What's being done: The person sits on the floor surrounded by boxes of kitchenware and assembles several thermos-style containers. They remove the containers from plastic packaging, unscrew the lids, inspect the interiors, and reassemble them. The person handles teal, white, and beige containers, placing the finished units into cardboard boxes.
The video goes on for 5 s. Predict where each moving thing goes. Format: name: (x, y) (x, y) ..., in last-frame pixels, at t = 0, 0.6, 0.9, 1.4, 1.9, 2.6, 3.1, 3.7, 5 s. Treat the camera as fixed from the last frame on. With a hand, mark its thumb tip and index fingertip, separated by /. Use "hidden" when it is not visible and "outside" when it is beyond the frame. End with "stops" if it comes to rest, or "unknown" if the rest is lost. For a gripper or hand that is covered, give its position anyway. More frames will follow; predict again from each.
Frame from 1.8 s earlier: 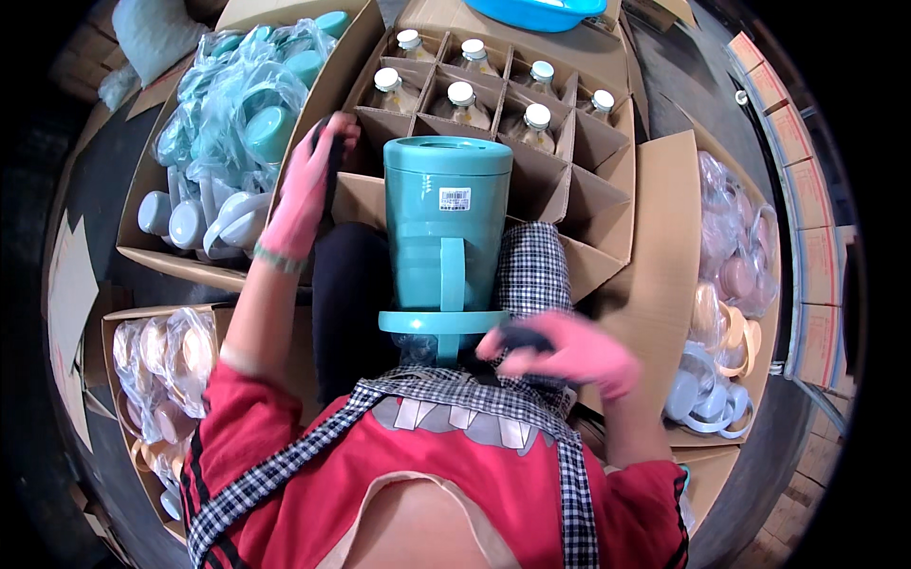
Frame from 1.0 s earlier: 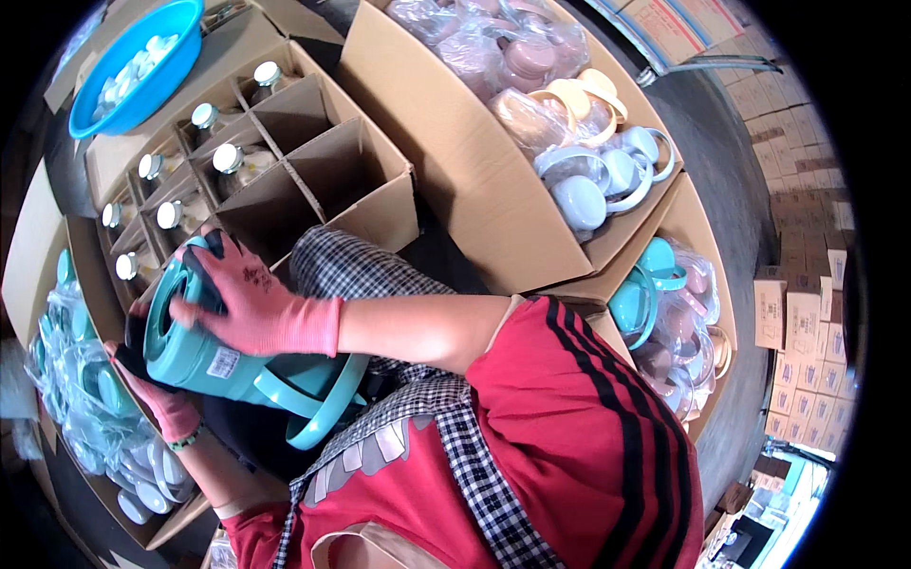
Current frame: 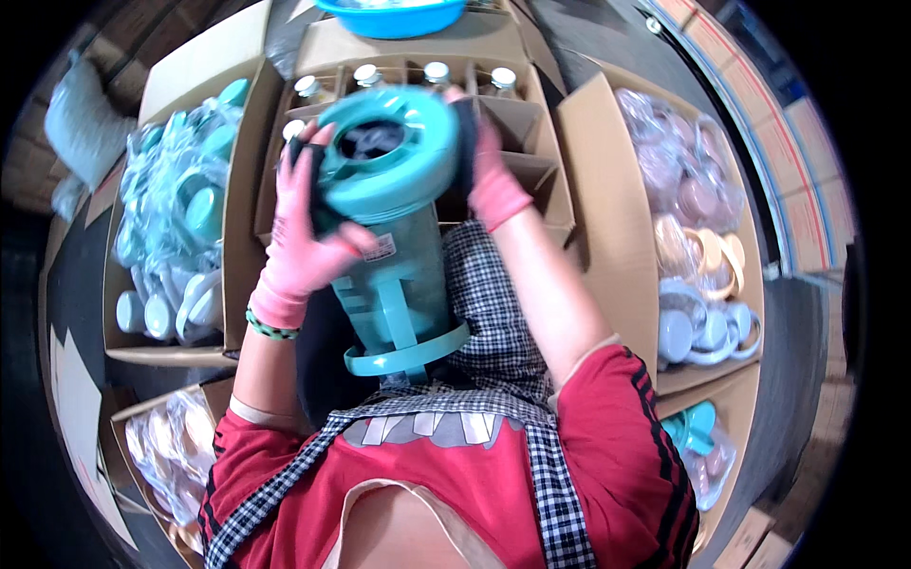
teal thermos body with handles: (394, 277) (402, 267) (402, 267) (402, 267) (402, 267) (387, 270) (382, 270) stops
teal screw-on thermos base: (384, 149) (310, 102) (295, 162) (302, 144) (234, 200) (234, 206) (246, 243) (288, 153) (367, 185)
silvered glass liner with white stopper: (445, 134) (445, 134) (445, 134) (445, 146) (446, 23) (344, 121) (347, 182) (368, 205) hidden
left hand: (360, 208)/(337, 136) (310, 141)/(297, 130) (274, 179)/(288, 167) (286, 176)/(288, 174) (273, 165)/(287, 139) (254, 180)/(278, 165) (275, 213)/(294, 194) (255, 166)/(253, 143) (308, 161)/(340, 163)
right hand: (452, 97)/(421, 112) (356, 94)/(346, 127) (443, 106)/(458, 98) (441, 141)/(450, 113) outside/(582, 5) (415, 107)/(393, 129) (404, 189)/(388, 157) (353, 114)/(357, 150) (434, 153)/(417, 146)

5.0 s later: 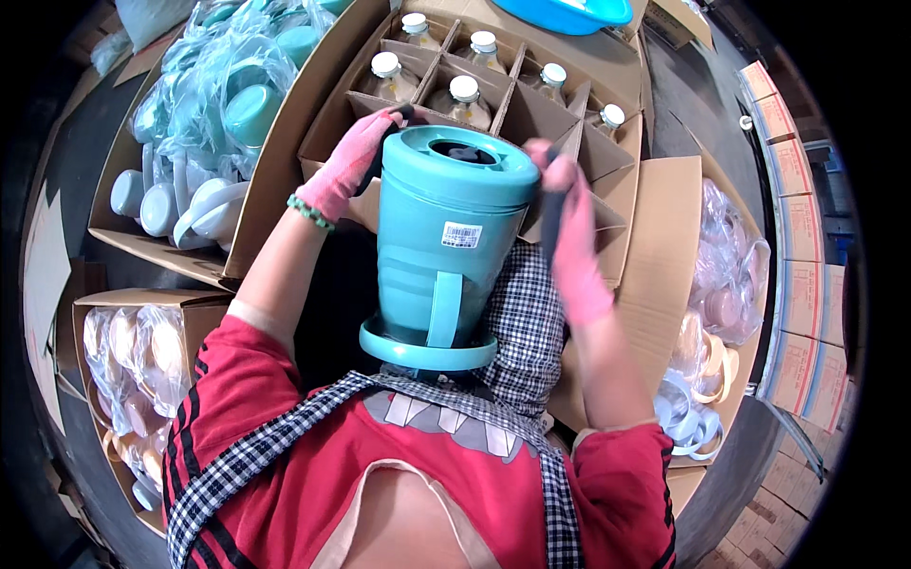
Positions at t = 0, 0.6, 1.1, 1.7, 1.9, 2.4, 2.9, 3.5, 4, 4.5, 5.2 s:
teal thermos body with handles: (444, 259) (437, 253) (440, 271) (449, 269) (428, 272) (446, 269) (434, 284) (426, 275) (410, 273) (413, 272) (439, 275)
teal screw-on thermos base: (460, 161) (453, 157) (466, 176) (488, 172) (451, 167) (480, 172) (453, 159) (457, 177) (435, 170) (443, 167) (470, 176)
left hand: (407, 104)/(436, 121) (406, 92)/(447, 113) (410, 87)/(440, 127) (440, 123)/(442, 127) (411, 113)/(438, 127) (423, 127)/(436, 130) (523, 209)/(487, 198) (412, 97)/(458, 131) (384, 79)/(415, 113) (384, 94)/(406, 123) (422, 132)/(432, 132)
right hand: (552, 170)/(531, 149) (526, 147)/(511, 142) (537, 141)/(503, 131) (576, 135)/(528, 142) (543, 159)/(515, 162) (557, 127)/(516, 137) (502, 117)/(456, 125) (497, 192)/(518, 158) (538, 150)/(498, 137) (545, 118)/(503, 119) (554, 136)/(503, 145)

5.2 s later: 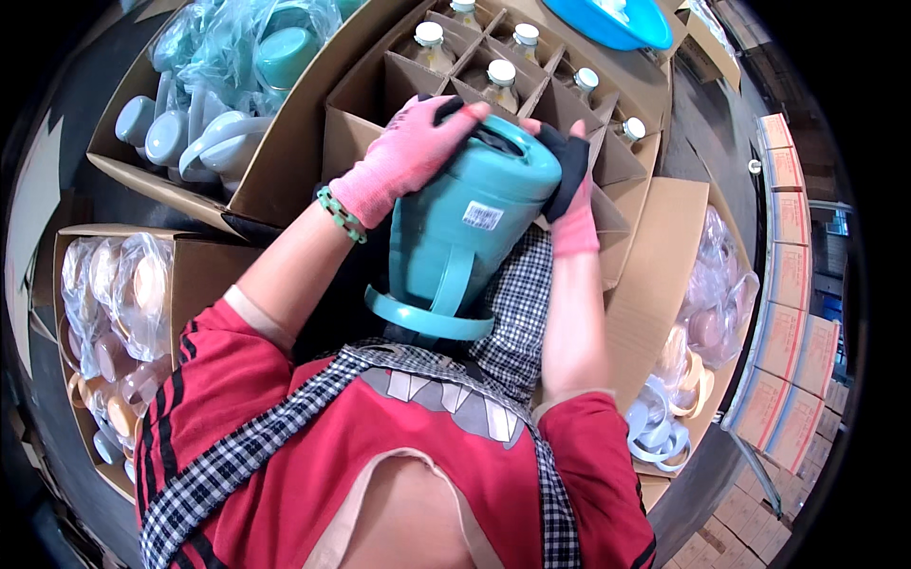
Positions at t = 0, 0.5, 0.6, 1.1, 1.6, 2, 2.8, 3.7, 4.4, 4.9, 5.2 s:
teal thermos body with handles: (455, 239) (436, 223) (458, 231) (445, 234) (442, 239) (442, 267) (450, 268) (477, 232) (610, 340) (602, 321) (603, 318)
teal screw-on thermos base: (495, 149) (461, 136) (498, 151) (479, 148) (483, 157) (528, 226) (533, 211) (533, 171) hidden hidden hidden
silvered glass liner with white stopper: hidden hidden hidden hidden hidden hidden hidden hidden hidden (538, 213) (572, 183)
teal cup lid: hidden hidden hidden hidden hidden hidden hidden hidden (332, 360) (321, 346) (314, 223)
left hand: (461, 97)/(465, 101) (418, 75)/(433, 96) (433, 94)/(436, 101) (463, 110)/(462, 103) (456, 100)/(458, 124) (473, 126)/(506, 145) (495, 122)/(511, 152) (358, 143)/(388, 161) (318, 329)/(317, 323) (312, 330)/(310, 327) (286, 234)/(286, 244)
right hand: (583, 127)/(529, 127) (551, 148)/(540, 140) (583, 127)/(547, 130) (548, 137)/(523, 134) (541, 161)/(526, 142) (581, 250)/(559, 240) (541, 210)/(549, 210) (478, 332)/(469, 320) (669, 387)/(690, 360) (672, 377)/(692, 366) (663, 377)/(671, 375)

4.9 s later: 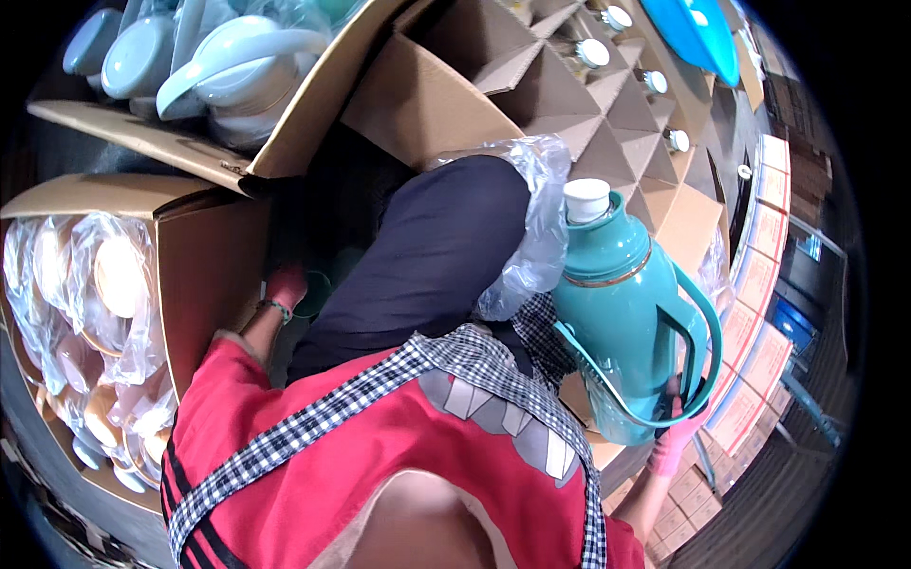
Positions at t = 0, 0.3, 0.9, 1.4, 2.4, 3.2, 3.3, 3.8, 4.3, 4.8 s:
teal thermos body with handles: (626, 320) (619, 308) (595, 300) (610, 334) (609, 337) (629, 331) (661, 314) (609, 234) (655, 290) (655, 290)
teal screw-on thermos base: hidden hidden hidden hidden hidden (719, 368) (757, 338) (728, 215) (745, 242) (763, 276)
silvered glass liner with white stopper: (587, 201) (622, 181) hidden hidden hidden hidden hidden hidden hidden hidden
teal cup lid: (309, 292) (350, 174) (622, 205) (561, 282) (544, 321) (520, 335) (552, 360) hidden hidden hidden
clear plastic bag: (530, 220) (530, 220) (530, 220) (530, 220) (530, 220) (549, 179) (586, 149) (845, 350) (815, 265) (714, 100)
left hand: (298, 274)/(295, 269) (306, 184)/(302, 194) (592, 301)/(598, 272) (568, 343)/(621, 252) (522, 387)/(626, 320) (537, 43)/(525, 45) outside (716, 294)/(759, 333) (734, 232)/(739, 159) (606, 9)/(630, 55)
right hand: (678, 386)/(689, 375) (662, 374)/(665, 370) (637, 374)/(650, 363) (642, 369)/(655, 366) (654, 343)/(662, 338) (672, 362)/(687, 361) (674, 352)/(684, 350) (575, 345)/(573, 325) (747, 361)/(760, 316) (683, 222)/(678, 206)

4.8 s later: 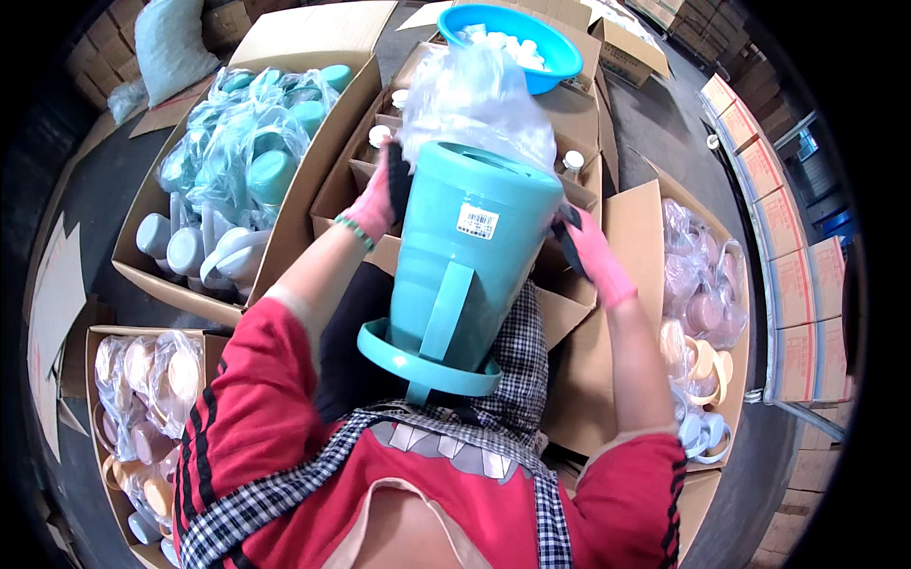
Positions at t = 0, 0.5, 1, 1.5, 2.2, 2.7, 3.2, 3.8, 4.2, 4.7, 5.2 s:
teal thermos body with handles: (463, 270) (463, 270) (468, 268) (529, 258) (545, 283) (735, 437) (713, 492) (668, 497) (676, 501) stops
teal cup lid: hidden hidden hidden (375, 256) (479, 106) (745, 404) (764, 477) (683, 493) (689, 487) stops
clear plastic bag: (477, 111) (450, 213) (477, 218) (599, 285) (557, 341) (704, 433) (694, 483) (657, 480) hidden hidden hidden
left hand: (380, 132)/(426, 141) (322, 280)/(343, 222) (360, 322)/(339, 253) (335, 339)/(345, 325) (398, 212)/(407, 149) (633, 245)/(648, 205) (520, 254)/(530, 238) (537, 321)/(549, 303) (481, 282)/(499, 267) (430, 320)/(440, 293) (342, 316)/(337, 283)
right hand: (558, 216)/(554, 208) (518, 355)/(513, 330) (437, 330)/(425, 313) (594, 228)/(603, 197) (594, 334)/(600, 308) (782, 485)/(793, 467) (709, 516)/(711, 521) (650, 520)/(648, 524) (663, 526)/(664, 533) (644, 344)/(669, 343) (633, 350)/(641, 350)

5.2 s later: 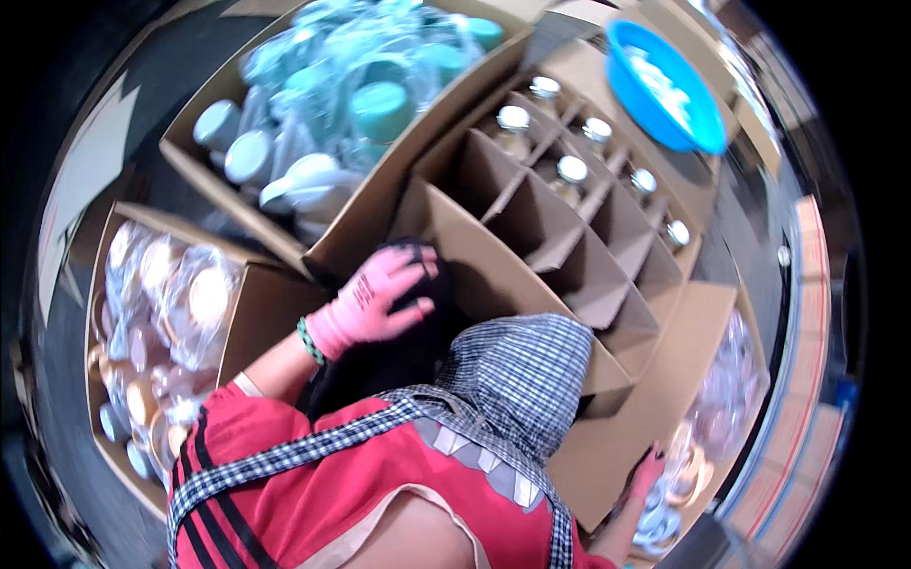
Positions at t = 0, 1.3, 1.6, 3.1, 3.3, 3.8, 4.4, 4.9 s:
beige thermos: hidden (217, 308) (203, 317) (439, 251) (463, 241) (529, 288) (588, 401) (587, 372)
clear plastic bag: hidden (200, 307) (181, 300) (453, 237) (460, 250) (503, 341) (503, 371) (506, 357)
left hand: (422, 310)/(431, 272) (187, 339)/(177, 331) (177, 313)/(185, 314) (75, 454)/(115, 178) (351, 278)/(344, 238) (425, 278)/(429, 250) (433, 411)/(435, 340) (409, 372)/(418, 339)

